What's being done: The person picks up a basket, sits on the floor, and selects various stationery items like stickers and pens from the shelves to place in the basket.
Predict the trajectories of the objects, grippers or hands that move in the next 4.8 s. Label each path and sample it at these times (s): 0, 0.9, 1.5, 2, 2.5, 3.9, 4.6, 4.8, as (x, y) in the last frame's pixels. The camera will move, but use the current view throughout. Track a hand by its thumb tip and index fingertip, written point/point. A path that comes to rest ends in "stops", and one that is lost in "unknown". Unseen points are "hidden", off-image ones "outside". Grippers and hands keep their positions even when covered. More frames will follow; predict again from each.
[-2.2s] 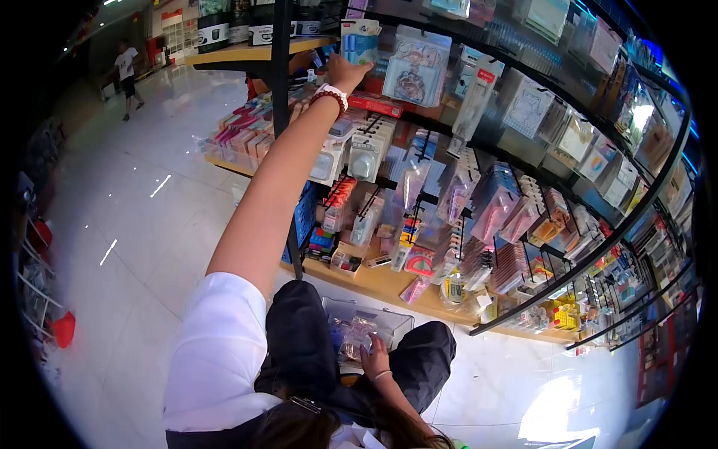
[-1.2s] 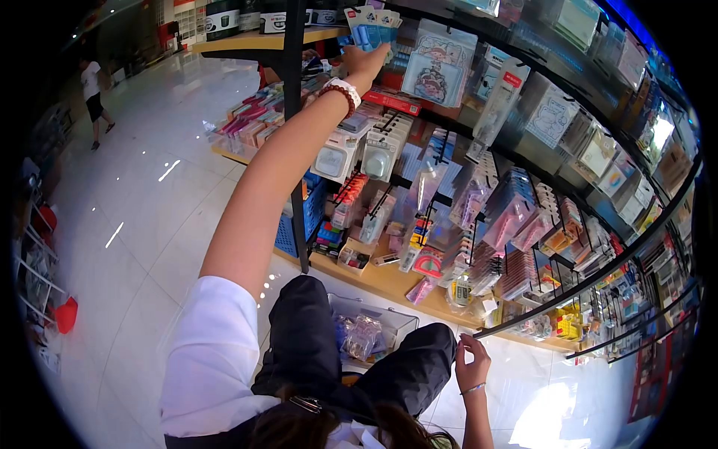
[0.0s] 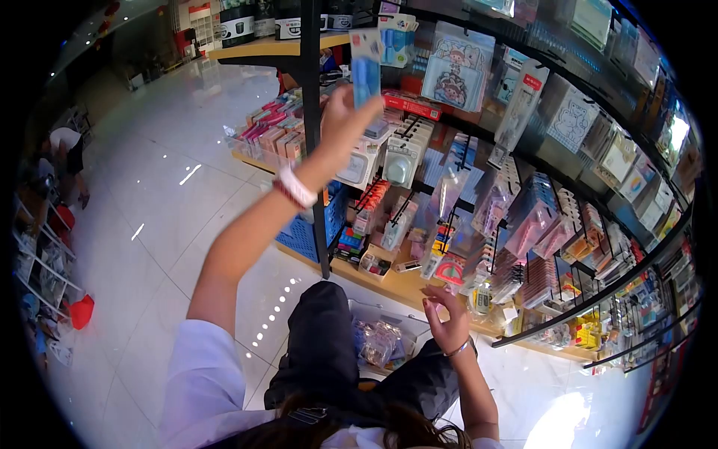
blue stationery blister pack: (366, 67) (390, 345) (378, 346) (381, 349) (385, 347) hidden hidden hidden
blue stationery blister pack: (396, 39) (396, 39) (396, 39) (396, 39) (396, 39) (396, 39) (384, 39) (379, 31)
left hand: (377, 97)/(364, 89) (388, 349)/(384, 351) (441, 377)/(451, 364) (444, 414)/(445, 414) (484, 445)/(499, 443) (414, 300)/(436, 285) (318, 264)/(325, 250) (331, 261)/(340, 245)
right hand: (426, 300)/(431, 285) (386, 342)/(389, 343) (374, 354)/(380, 354) (381, 353)/(389, 352) (377, 359)/(384, 357) (401, 108)/(399, 102) (380, 54)/(385, 58) (382, 40)/(386, 43)

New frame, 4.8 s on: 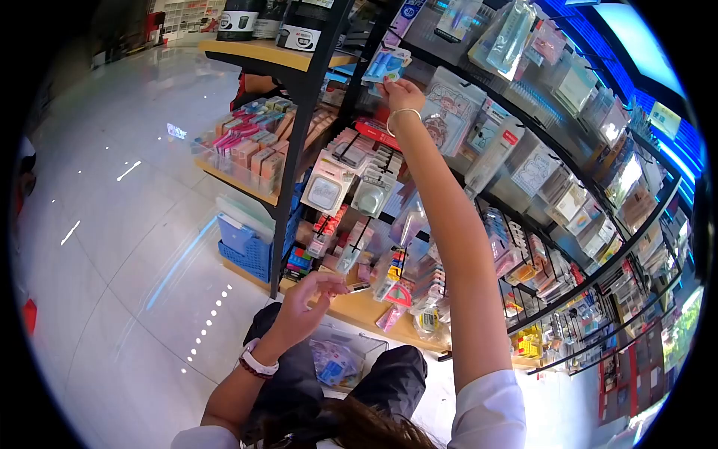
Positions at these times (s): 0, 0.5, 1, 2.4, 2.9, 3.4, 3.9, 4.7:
blue stationery blister pack: (386, 65) (383, 72) (337, 114) hidden (341, 363) (341, 363) (341, 363) hidden
left hand: (330, 293)/(339, 278) (350, 191)/(361, 174) (331, 175)/(273, 136) (339, 377)/(332, 373) (392, 257)/(393, 255) (405, 93)/(378, 74) (399, 91)/(371, 76) (388, 88)/(371, 78)
right hand: (387, 75)/(389, 79) (375, 92)/(375, 88) (346, 164)/(341, 163) (345, 346)/(343, 347) (368, 351)/(365, 348) (413, 381)/(408, 377) (411, 378)/(405, 374) (408, 376)/(403, 372)

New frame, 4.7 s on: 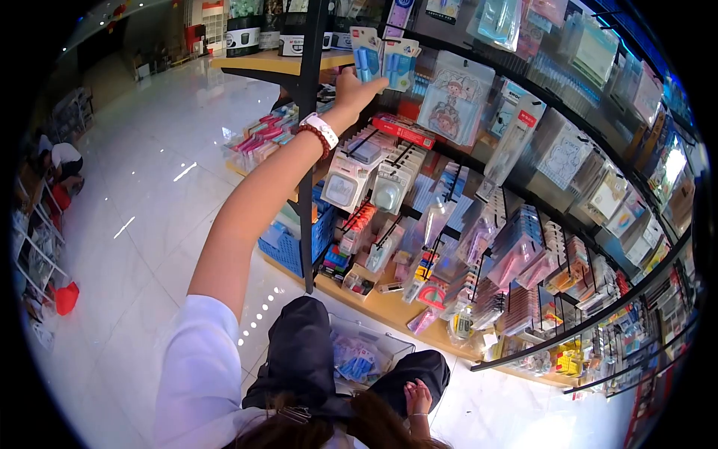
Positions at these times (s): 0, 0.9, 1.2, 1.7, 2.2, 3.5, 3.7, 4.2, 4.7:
blue stationery blister pack: (367, 55) (366, 366) (365, 359) (359, 350) (359, 350) hidden hidden hidden hidden
blue stationery blister pack: (399, 64) (399, 64) (399, 64) (399, 64) (399, 64) (369, 56) (365, 50) (403, 338) (367, 356)
left hand: (383, 79)/(369, 72) (364, 380)/(353, 372) (361, 371)/(349, 353) (366, 356)/(367, 348) (416, 90)/(397, 84) (376, 69)/(371, 71) (373, 61)/(370, 64) (401, 354)/(398, 326) (356, 363)/(349, 356)
right hand: (422, 383)/(418, 378) (366, 370)/(362, 371) (366, 369)/(371, 365) (372, 350)/(377, 344) (419, 347)/(421, 338) (401, 388)/(399, 383) (396, 389)/(394, 383) (398, 369)/(396, 365) (356, 363)/(362, 361)

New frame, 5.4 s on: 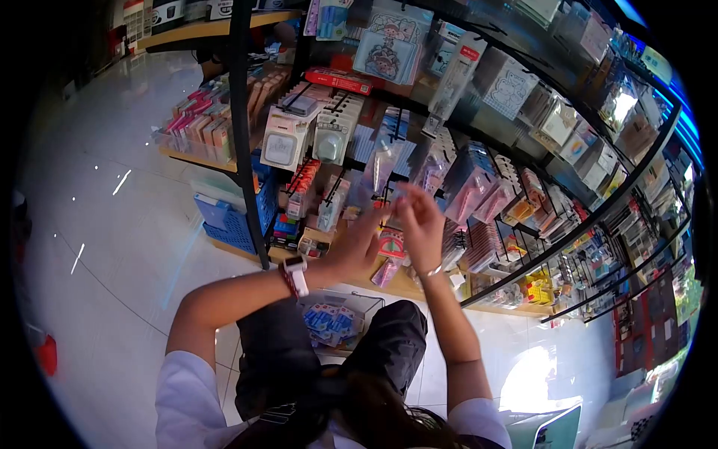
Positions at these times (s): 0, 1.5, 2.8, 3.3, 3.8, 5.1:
cartoon sticker packet: (392, 43) (395, 40) (371, 45) (375, 45) (351, 234) (339, 310)
left hand: (374, 233)/(389, 204) (379, 66)/(363, 52) (341, 54)/(337, 50) (348, 67)/(350, 65) (327, 236)/(327, 228) (321, 316)/(323, 318)
right hand: (402, 199)/(400, 185) (401, 72)/(405, 70) (382, 78)/(391, 75) (396, 74)/(398, 70) (378, 234)/(372, 238) (351, 323)/(349, 321)

